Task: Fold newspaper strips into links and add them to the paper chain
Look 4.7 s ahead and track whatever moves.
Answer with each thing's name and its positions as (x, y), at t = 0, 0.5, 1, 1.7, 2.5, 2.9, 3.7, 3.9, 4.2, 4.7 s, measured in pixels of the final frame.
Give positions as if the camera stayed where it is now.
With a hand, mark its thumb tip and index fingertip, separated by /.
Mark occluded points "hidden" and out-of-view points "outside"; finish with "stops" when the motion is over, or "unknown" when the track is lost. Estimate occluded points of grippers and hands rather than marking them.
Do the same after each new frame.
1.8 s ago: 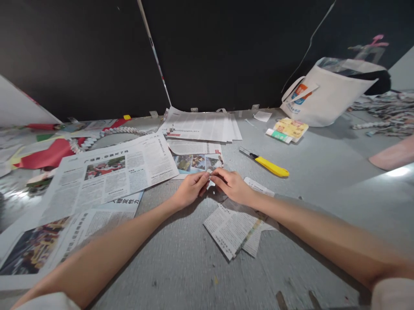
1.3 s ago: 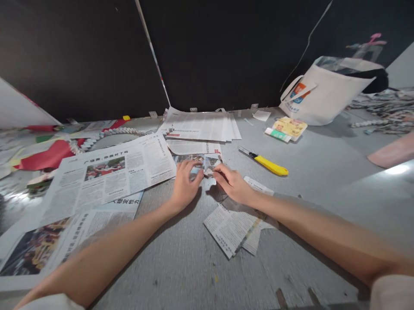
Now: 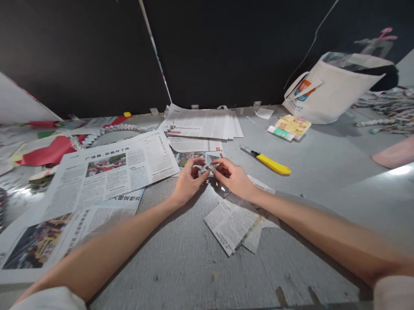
right hand: (213, 171)/(211, 167) (212, 174)/(209, 169) (214, 174)/(215, 170) (223, 158)/(224, 164) (215, 170)/(215, 174) (213, 173)/(213, 177) stops

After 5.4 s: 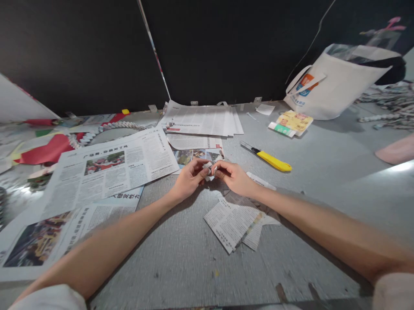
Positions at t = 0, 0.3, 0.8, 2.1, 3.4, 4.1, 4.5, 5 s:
right hand: (213, 171)/(213, 176) (213, 170)/(215, 177) (214, 168)/(218, 177) (215, 167)/(218, 175) (212, 170)/(215, 167) (213, 172)/(216, 171) (213, 168)/(216, 168) (216, 168)/(220, 172)

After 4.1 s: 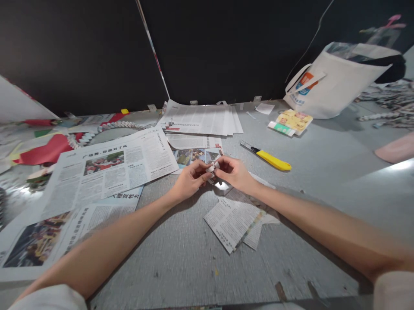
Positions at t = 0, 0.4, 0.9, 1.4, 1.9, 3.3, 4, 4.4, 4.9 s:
left hand: (215, 174)/(209, 172) (213, 171)/(210, 167) (211, 168)/(208, 164) (212, 169)/(208, 164) (211, 168)/(208, 164) (213, 171)/(213, 163) (213, 172)/(211, 165) (213, 172)/(210, 163) (213, 171)/(213, 163)
right hand: (213, 171)/(216, 170) (213, 168)/(216, 168) (216, 168)/(220, 171) (215, 168)/(218, 172) (213, 167)/(218, 170) (216, 163)/(216, 172) (214, 167)/(215, 173) stops

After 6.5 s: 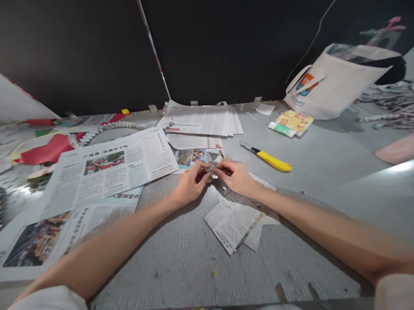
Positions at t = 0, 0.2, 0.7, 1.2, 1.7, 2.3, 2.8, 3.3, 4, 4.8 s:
left hand: (211, 174)/(209, 171) (212, 174)/(209, 171) (211, 167)/(208, 160) (213, 170)/(210, 163) (213, 172)/(212, 164) (206, 175)/(204, 173) (200, 177)/(205, 172) (201, 178)/(206, 176) (200, 177)/(205, 179) (209, 175)/(206, 178)
right hand: (214, 170)/(216, 176) (213, 168)/(215, 174) (211, 166)/(218, 176) (213, 169)/(219, 179) (213, 172)/(219, 182) (214, 175)/(219, 184) (215, 176)/(218, 183) (216, 178)/(215, 183) (216, 179)/(213, 183) (215, 178)/(221, 186)

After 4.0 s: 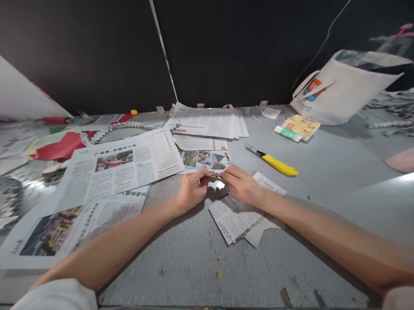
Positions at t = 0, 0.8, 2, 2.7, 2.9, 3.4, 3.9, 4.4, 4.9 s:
left hand: (205, 178)/(211, 179) (215, 176)/(211, 178) (217, 179)/(208, 183) (215, 175)/(213, 176) (215, 170)/(216, 174) (218, 169)/(217, 169) (217, 169)/(215, 172) (218, 171)/(216, 173) (217, 172)/(217, 174)
right hand: (222, 180)/(218, 184) (221, 179)/(226, 187) (224, 180)/(223, 187) (220, 173)/(219, 173) (222, 172)/(219, 173) (220, 171)/(217, 170) (219, 173)/(217, 174) (223, 173)/(218, 175) (224, 173)/(218, 174)

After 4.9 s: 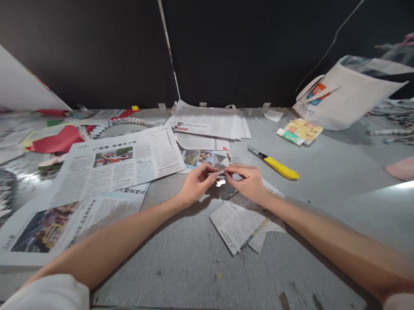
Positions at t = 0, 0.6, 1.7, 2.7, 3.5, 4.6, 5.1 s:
left hand: (220, 173)/(219, 174) (218, 171)/(219, 173) (215, 165)/(213, 172) (217, 164)/(213, 178) (217, 165)/(214, 178) (219, 173)/(216, 172) (220, 172)/(216, 174)
right hand: (226, 174)/(221, 175) (226, 175)/(220, 176) (222, 173)/(221, 176) (218, 178)/(220, 171) (218, 180)/(221, 175) (224, 171)/(220, 172) (222, 171)/(220, 173)

